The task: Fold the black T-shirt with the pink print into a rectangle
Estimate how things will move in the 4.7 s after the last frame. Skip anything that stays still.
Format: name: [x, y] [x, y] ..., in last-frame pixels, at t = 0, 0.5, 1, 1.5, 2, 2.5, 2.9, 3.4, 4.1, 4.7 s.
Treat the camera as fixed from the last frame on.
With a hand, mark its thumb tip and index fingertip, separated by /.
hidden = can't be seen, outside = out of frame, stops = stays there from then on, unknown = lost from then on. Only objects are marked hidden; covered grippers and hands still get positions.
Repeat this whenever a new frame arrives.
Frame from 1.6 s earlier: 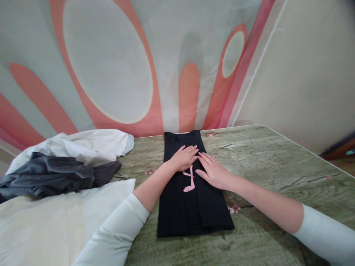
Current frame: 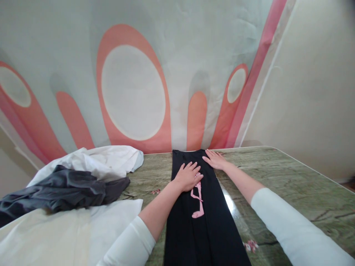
black T-shirt with pink print: [199, 201] [199, 201] [199, 201] [213, 207] [210, 211] stops
left hand: [202, 177]/[202, 168] [194, 169]/[196, 164] [167, 159]/[165, 156] [165, 161]/[165, 161] [168, 170]/[167, 170] [166, 166]/[166, 167] [165, 170]/[165, 169] [162, 170]/[162, 170] [167, 166]/[164, 166] [166, 169]/[162, 172]
right hand: [203, 158]/[205, 152] [197, 162]/[198, 155] [190, 180]/[188, 167] [196, 195]/[187, 184] [171, 209]/[165, 189] [173, 208]/[166, 189] unknown

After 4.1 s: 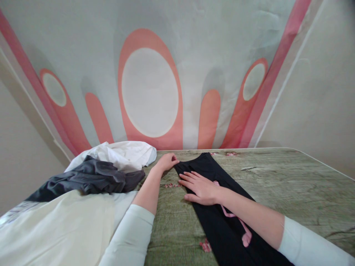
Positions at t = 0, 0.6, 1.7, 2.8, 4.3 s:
black T-shirt with pink print: [223, 208] [223, 207] [217, 200] [211, 194] [210, 196]
left hand: [179, 161]/[176, 161] [178, 164]/[174, 166] [176, 156]/[173, 152] [200, 168]/[203, 163] [215, 178]/[217, 169]
right hand: [186, 199]/[179, 181] [185, 199]/[179, 182] [199, 166]/[199, 157] [209, 175]/[209, 165] [225, 202]/[219, 180]

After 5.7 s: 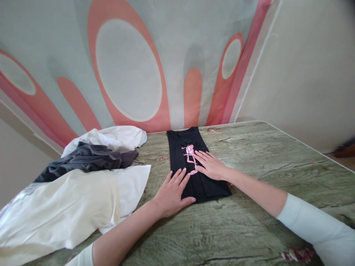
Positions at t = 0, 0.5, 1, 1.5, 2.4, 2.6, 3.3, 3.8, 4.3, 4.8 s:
left hand: [195, 200]/[192, 174] [196, 190]/[195, 171] [189, 189]/[192, 171] [171, 210]/[176, 198] [179, 193]/[181, 178] [184, 199]/[187, 178] [198, 167]/[200, 164] [206, 151]/[202, 142] [206, 152]/[202, 142] [204, 140]/[200, 134]

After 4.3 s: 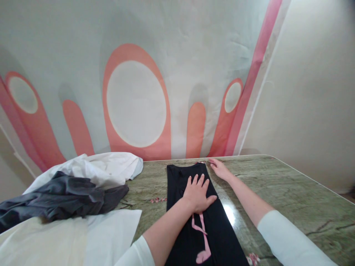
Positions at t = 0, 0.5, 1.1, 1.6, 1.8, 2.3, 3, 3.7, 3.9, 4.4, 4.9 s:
black T-shirt with pink print: [199, 220] [199, 211] [199, 213] [199, 214] [199, 214] [199, 214] [195, 212] [196, 215] [195, 213] stops
left hand: [218, 197]/[210, 180] [212, 178]/[206, 168] unknown
right hand: [211, 164]/[207, 159] [204, 163]/[199, 158] [201, 162]/[197, 158] [200, 162]/[199, 162] [200, 162]/[200, 162] [204, 161]/[202, 162] [176, 181]/[172, 171] [171, 192]/[169, 181] [175, 180]/[172, 174] [174, 169]/[177, 170] [176, 171]/[174, 165]

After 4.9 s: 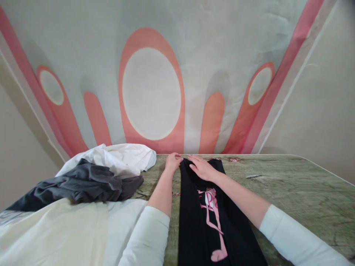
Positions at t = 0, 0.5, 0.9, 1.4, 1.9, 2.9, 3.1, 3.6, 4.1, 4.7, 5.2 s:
black T-shirt with pink print: [212, 210] [214, 213] [218, 229] [218, 229] [218, 229] [214, 198] [208, 180] [207, 184] stops
left hand: [183, 159]/[181, 157] [188, 162]/[192, 158] [199, 169]/[195, 159] outside/[204, 235] outside [203, 194]/[209, 196] [193, 157]/[197, 160] [190, 168]/[189, 158] [181, 163]/[183, 151] [185, 166]/[181, 160] [183, 168]/[186, 165]
right hand: [190, 166]/[188, 159] [202, 162]/[200, 155] [207, 172]/[207, 163] outside/[258, 261] outside [255, 203]/[245, 195] [231, 169]/[224, 166] [224, 172]/[223, 167] [226, 172]/[226, 165] [218, 162]/[219, 157] [219, 161]/[217, 157]

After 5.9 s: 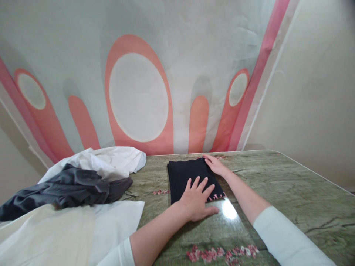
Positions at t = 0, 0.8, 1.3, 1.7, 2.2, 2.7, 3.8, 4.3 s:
black T-shirt with pink print: [193, 177] [193, 178] [190, 172] [189, 172] [188, 171] [190, 172] [189, 172] [186, 169]
left hand: [222, 212]/[217, 187] [177, 209]/[195, 180] [163, 185]/[174, 170] [165, 179]/[172, 169] [191, 180]/[187, 169] [187, 177]/[182, 167] [176, 170]/[172, 162] [169, 163]/[173, 154]
right hand: [206, 160]/[202, 156] [204, 163]/[202, 156] [209, 160]/[207, 156] [211, 157]/[209, 155] [208, 161]/[207, 157] [211, 157]/[208, 153] [205, 157]/[205, 155] [202, 154]/[199, 152]

